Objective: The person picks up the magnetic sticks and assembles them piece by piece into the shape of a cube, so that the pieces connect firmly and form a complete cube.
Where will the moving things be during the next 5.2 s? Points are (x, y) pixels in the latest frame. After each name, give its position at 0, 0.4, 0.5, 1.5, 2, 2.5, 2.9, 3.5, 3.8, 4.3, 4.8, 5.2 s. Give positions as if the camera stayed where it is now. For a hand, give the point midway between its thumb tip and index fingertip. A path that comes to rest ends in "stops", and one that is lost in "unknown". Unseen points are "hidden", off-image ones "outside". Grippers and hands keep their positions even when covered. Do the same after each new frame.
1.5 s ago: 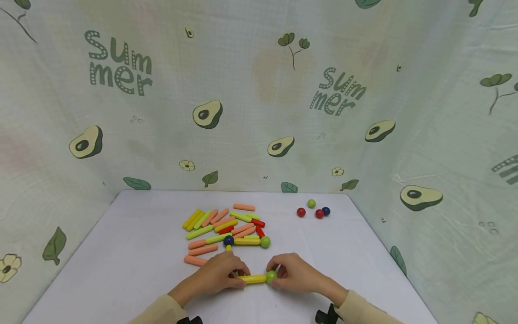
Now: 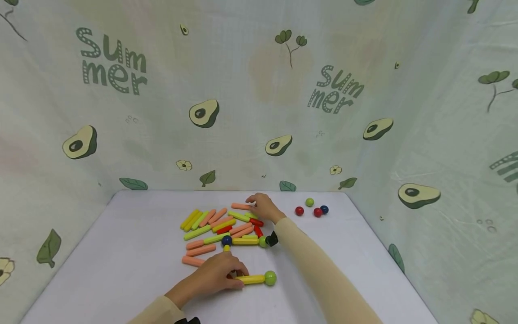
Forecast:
pink magnetic stick: (242, 206) (247, 208) (252, 208) (280, 234) (279, 254) (274, 254) (270, 257) stops
right hand: (247, 209) (251, 211) (256, 213) (285, 240) (284, 263) (278, 265) (273, 268) (268, 268) (267, 267) (269, 268) (277, 250) (276, 229)

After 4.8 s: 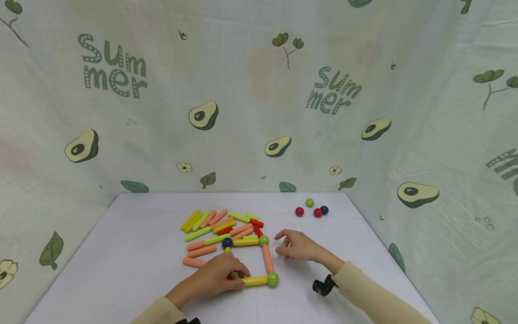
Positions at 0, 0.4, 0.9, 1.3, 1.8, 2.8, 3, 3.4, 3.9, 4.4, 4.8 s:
short red magnetic stick: (257, 223) (257, 223) (257, 223) (257, 223) hidden hidden hidden (254, 219) (257, 220) (251, 233) (241, 247)
left hand: (249, 287) (248, 283) (238, 265) (233, 247) (229, 247) stops
right hand: (277, 250) (276, 230) (262, 221) (256, 216) (243, 225) (244, 229) (246, 225) (254, 223) (256, 225) (250, 238) (241, 252)

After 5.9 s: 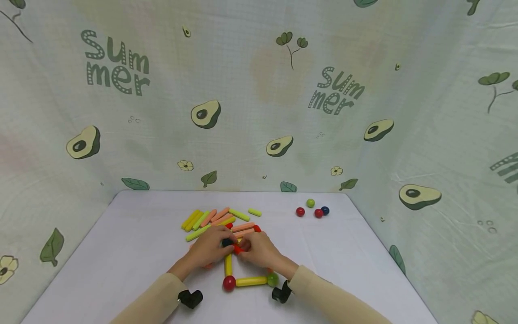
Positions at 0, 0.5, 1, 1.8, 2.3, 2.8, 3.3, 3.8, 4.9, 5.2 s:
lime green magnetic stick: (240, 214) (240, 214) (240, 214) (239, 214) (246, 215) (245, 217) (249, 218) (262, 219) (255, 262) (255, 261)
right hand: (238, 256) (241, 253) (264, 221) (245, 217) (253, 220) (246, 219) (248, 219) (262, 222) (252, 264) (251, 264)

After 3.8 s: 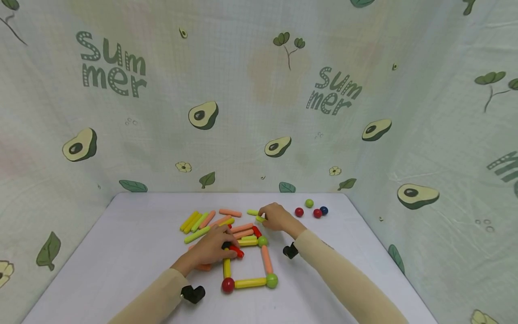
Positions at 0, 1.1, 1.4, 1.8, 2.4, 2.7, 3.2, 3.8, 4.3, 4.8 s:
lime green magnetic stick: (261, 220) (254, 263) (253, 263) (254, 265) (254, 265) (255, 265) (254, 264) stops
red magnetic ball: (228, 285) (228, 285) (228, 285) (228, 285) (228, 285) (228, 285) (229, 283) (228, 281) (228, 279) (224, 272)
blue magnetic ball: (226, 245) (226, 245) (226, 246) (226, 245) (227, 244) (227, 243) (227, 240) (227, 240) (227, 239) (231, 235)
yellow magnetic stick: (227, 266) (227, 266) (227, 266) (227, 266) (227, 266) (227, 266) (227, 266) (227, 266) (227, 256) (228, 252)
left hand: (239, 256) (239, 255) (239, 255) (239, 256) (239, 253) (235, 257) (237, 283) (236, 284) (232, 285) (230, 279)
right hand: (261, 223) (251, 265) (250, 265) (249, 267) (250, 267) (250, 267) (250, 263) (244, 233) (242, 234) (250, 227)

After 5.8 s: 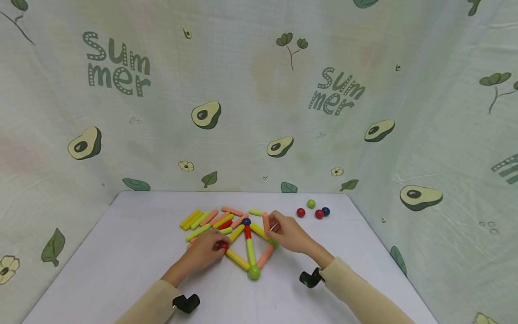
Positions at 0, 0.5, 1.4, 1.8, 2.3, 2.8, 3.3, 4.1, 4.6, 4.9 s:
green magnetic ball: (254, 273) (249, 266) (243, 267) stops
pink magnetic stick: (266, 224) (262, 234) (252, 248) (251, 249) (246, 249) stops
red magnetic ball: (301, 212) (301, 212) (301, 212) (301, 212) (301, 212) (301, 212) (300, 212) (263, 219) (252, 230) (251, 231)
yellow magnetic stick: (236, 233) (238, 228) (242, 224) (242, 224) (242, 224) (242, 224) (242, 224) (242, 224) hidden hidden
left hand: (228, 252) (228, 242) (227, 241) (238, 239) (248, 245) stops
right hand: (266, 232) (261, 241) (250, 258) (249, 259) (246, 258) (296, 218) (301, 216) (263, 224) (253, 234) (251, 235)

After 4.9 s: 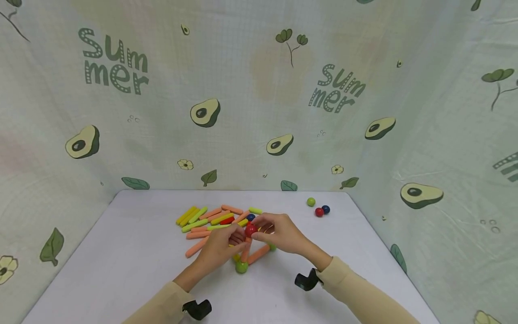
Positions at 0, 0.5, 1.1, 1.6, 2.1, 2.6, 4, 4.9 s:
red magnetic ball: (251, 230) (251, 231) (249, 231) (248, 231) (245, 230) (243, 231) (246, 232) (239, 226)
pink magnetic stick: (244, 215) (244, 215) (244, 215) (244, 215) (244, 215) (245, 215) (256, 214) (262, 219)
left hand: (248, 245) (250, 236) (250, 237) (249, 237) (245, 236) (243, 237) (246, 237) (238, 231)
right hand: (251, 234) (252, 235) (272, 223) (267, 214) (256, 210) (247, 213) (259, 218) (267, 224)

